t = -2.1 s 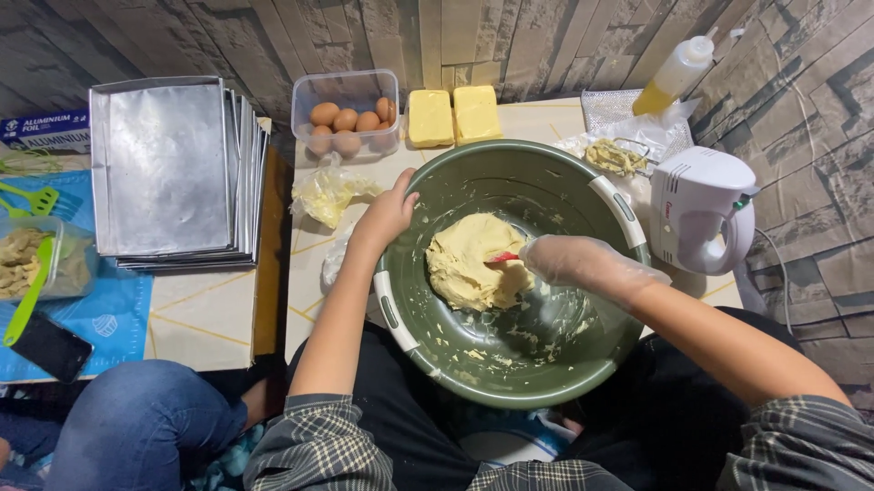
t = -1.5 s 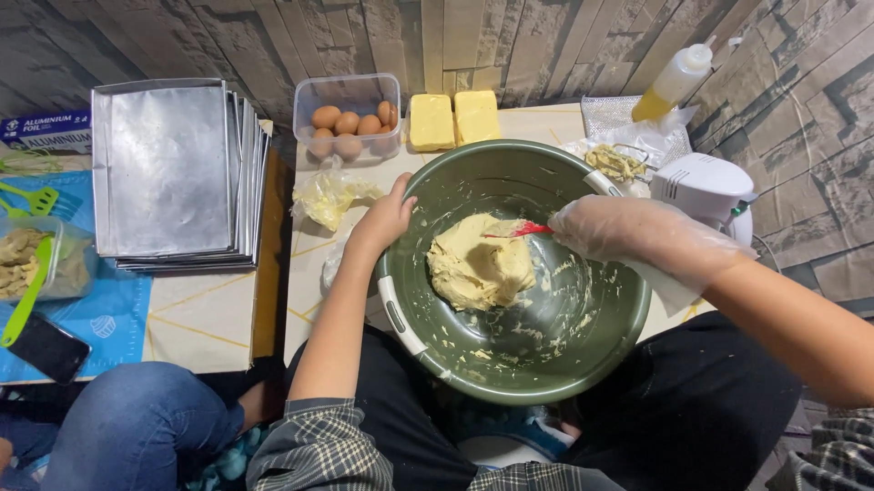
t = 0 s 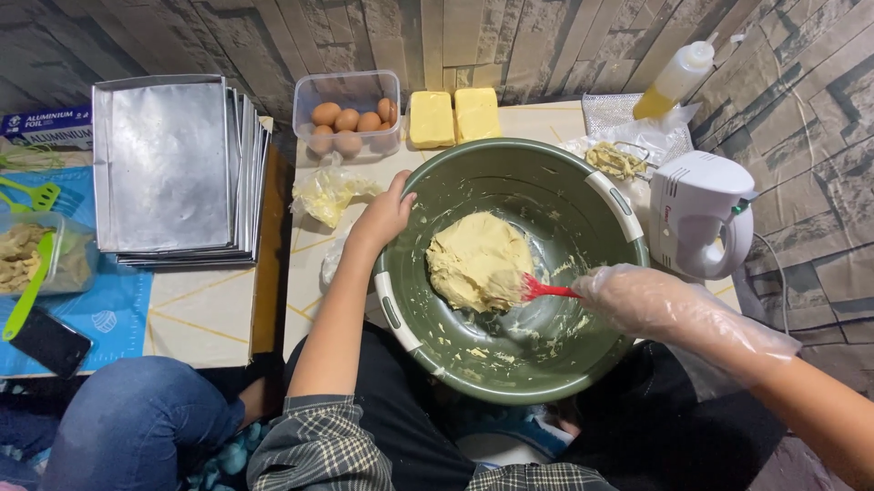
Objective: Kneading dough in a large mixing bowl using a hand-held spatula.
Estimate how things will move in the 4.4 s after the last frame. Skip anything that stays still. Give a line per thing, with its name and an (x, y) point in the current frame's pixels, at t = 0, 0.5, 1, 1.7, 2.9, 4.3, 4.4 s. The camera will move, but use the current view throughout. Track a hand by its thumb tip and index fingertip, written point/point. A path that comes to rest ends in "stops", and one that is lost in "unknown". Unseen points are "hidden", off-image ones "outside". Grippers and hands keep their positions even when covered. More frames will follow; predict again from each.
red spatula: (557, 291) (475, 262) (508, 280) (498, 245) (426, 213) (541, 291) (549, 276)
right hand: (595, 302)/(592, 292) (517, 278)/(493, 260) (560, 287)/(521, 282) (590, 243)/(578, 254) (432, 183)/(431, 189) (604, 285)/(590, 285) (622, 268)/(608, 272)

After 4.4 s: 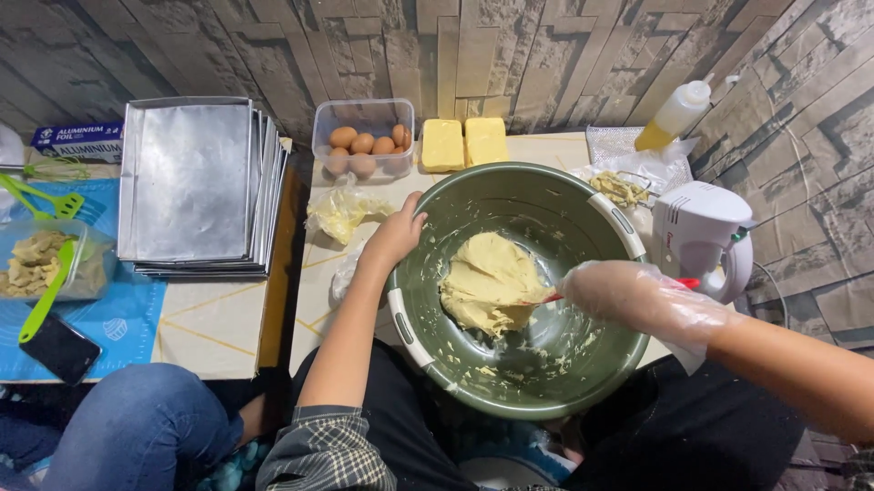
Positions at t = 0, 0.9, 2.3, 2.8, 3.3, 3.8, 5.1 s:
red spatula: (554, 296) (538, 306) (538, 292) (529, 283) (523, 245) (527, 238) (540, 330)
right hand: (626, 289)/(612, 294) (575, 303)/(569, 302) (608, 288)/(597, 285) (570, 279)/(562, 272) (554, 254)/(548, 260) (593, 270)/(588, 248) (578, 336)/(591, 345)

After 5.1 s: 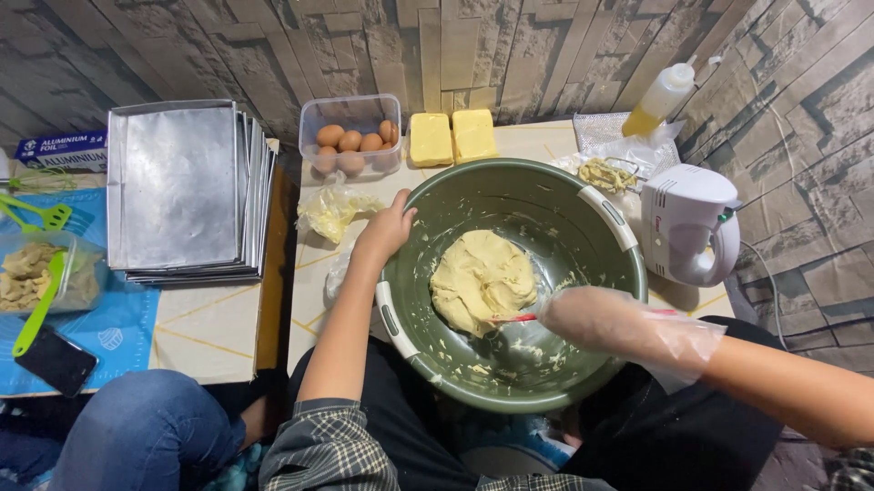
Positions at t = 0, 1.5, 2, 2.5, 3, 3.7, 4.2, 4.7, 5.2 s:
red spatula: (533, 316) (499, 285) (528, 331) (536, 227) (492, 231) (488, 289) (520, 285) (475, 276) (486, 271)
large green mixing bowl: (511, 285) (496, 276) (496, 280) (496, 275) (496, 275) (497, 283) stops
lump of pale yellow dough: (482, 281) (463, 270) (466, 276) (468, 271) (467, 269) (463, 282) stops
left hand: (413, 209)/(409, 194) (398, 201)/(394, 185) (399, 204)/(396, 189) (395, 206)/(392, 194) (396, 206)/(392, 191) stops
right hand: (570, 320)/(583, 329) (494, 305)/(493, 302) (572, 340)/(566, 329) (565, 228)/(571, 233) (503, 238)/(497, 238) (525, 307)/(529, 302) (560, 295)/(566, 293) (501, 271)/(493, 259) (520, 286)/(519, 294)

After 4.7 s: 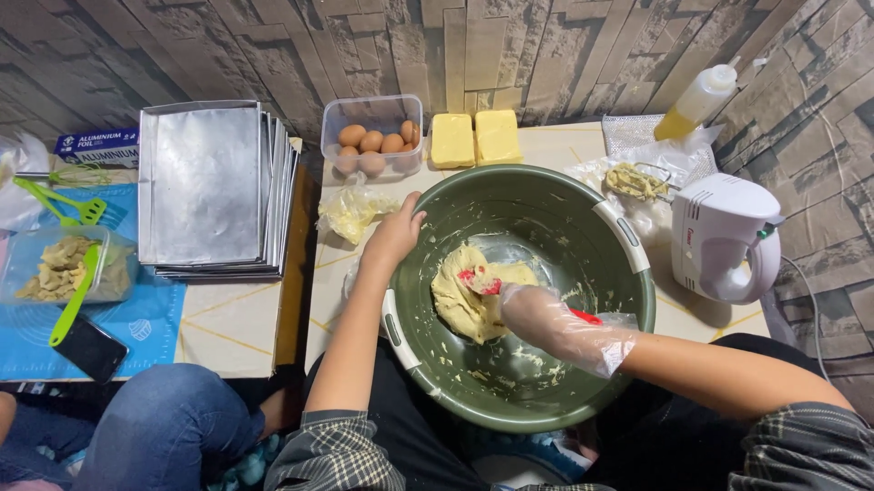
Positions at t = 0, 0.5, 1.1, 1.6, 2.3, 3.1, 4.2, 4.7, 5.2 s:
red spatula: (497, 288) (509, 286) (494, 259) (490, 291) (523, 307) (581, 309) (521, 249) (532, 247) (540, 324)
right hand: (523, 284)/(516, 271) (544, 303)/(542, 311) (540, 272)/(531, 275) (534, 305)/(515, 303) (568, 331)/(567, 329) (618, 332)/(601, 332) (557, 239)/(558, 256) (569, 253)/(570, 266) (581, 320)/(577, 320)

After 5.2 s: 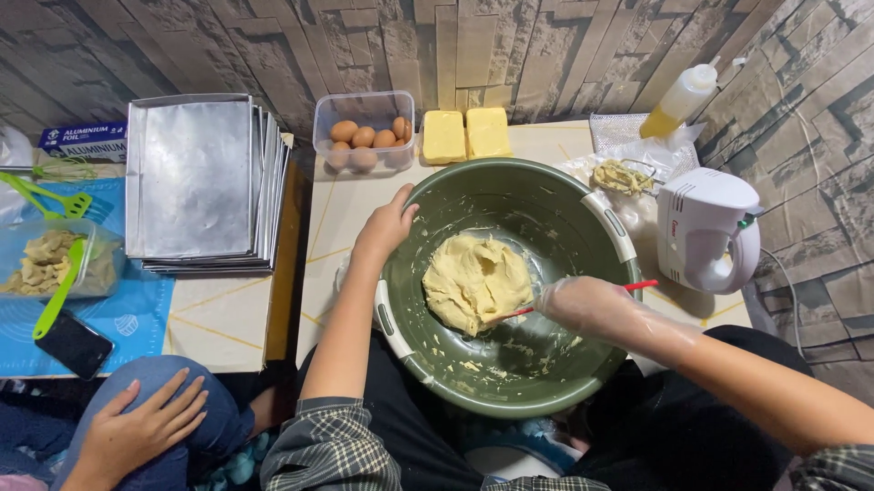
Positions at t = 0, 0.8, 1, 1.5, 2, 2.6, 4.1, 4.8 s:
red spatula: (530, 310) (503, 242) (502, 234) (520, 221) (479, 257) (512, 278) (549, 281) (523, 312)
large green mixing bowl: (507, 288) (506, 286) (506, 287) (521, 266) stops
lump of pale yellow dough: (477, 284) (472, 277) (472, 277) (480, 266) (474, 265) (481, 267) (476, 265) (443, 264)
small plastic bag of white flour: (341, 277) (341, 277) (341, 277) (341, 277) (341, 277) (341, 277) (341, 277) (359, 265)
left hand: (414, 206)/(411, 187) (415, 206)/(412, 187) (415, 206)/(412, 188) (411, 203)/(407, 188) (414, 202)/(410, 187) (414, 201)/(410, 187) (355, 218)/(353, 209) (364, 291)/(345, 254)
right hand: (569, 305)/(566, 305) (547, 237)/(540, 244) (545, 231)/(541, 237) (562, 214)/(557, 220) (512, 269)/(506, 270) (552, 292)/(549, 293) (572, 303)/(557, 284) (622, 308)/(576, 284)

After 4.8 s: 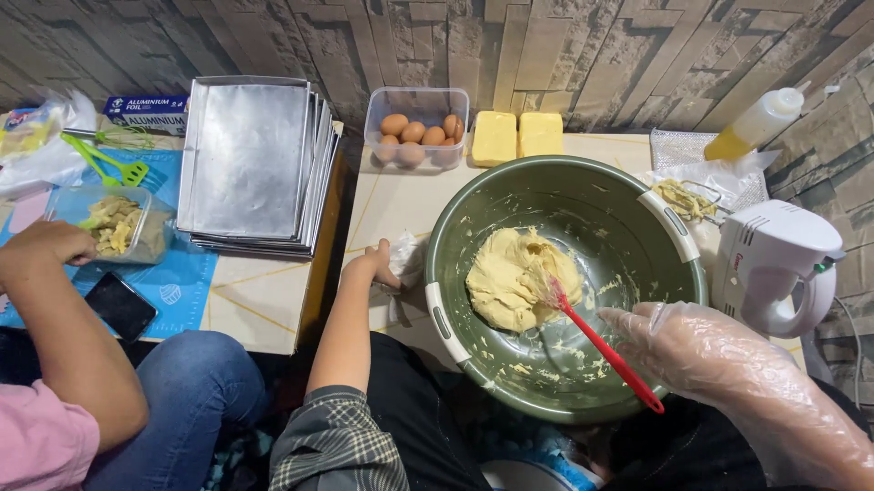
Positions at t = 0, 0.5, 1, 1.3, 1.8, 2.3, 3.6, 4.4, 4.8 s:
small plastic bag of white flour: (404, 263) (398, 264) (388, 275) (387, 275) (383, 274) (375, 278) (381, 267) (409, 262) (405, 266)
left hand: (400, 286)/(384, 247) (395, 295)/(369, 273) (367, 290)/(360, 268) (366, 288)/(364, 265) (358, 288)/(361, 267) (357, 284)/(365, 264) (374, 280)/(368, 256) (398, 268)/(387, 248) (394, 266)/(386, 245)
right hand: (678, 341)/(629, 309) (461, 286)/(470, 283) (390, 259)/(387, 261) (393, 251)/(393, 253) (392, 247)/(394, 251) (379, 264)/(382, 273) (382, 252)/(386, 246) (547, 208)/(549, 204) (553, 183)/(550, 174)

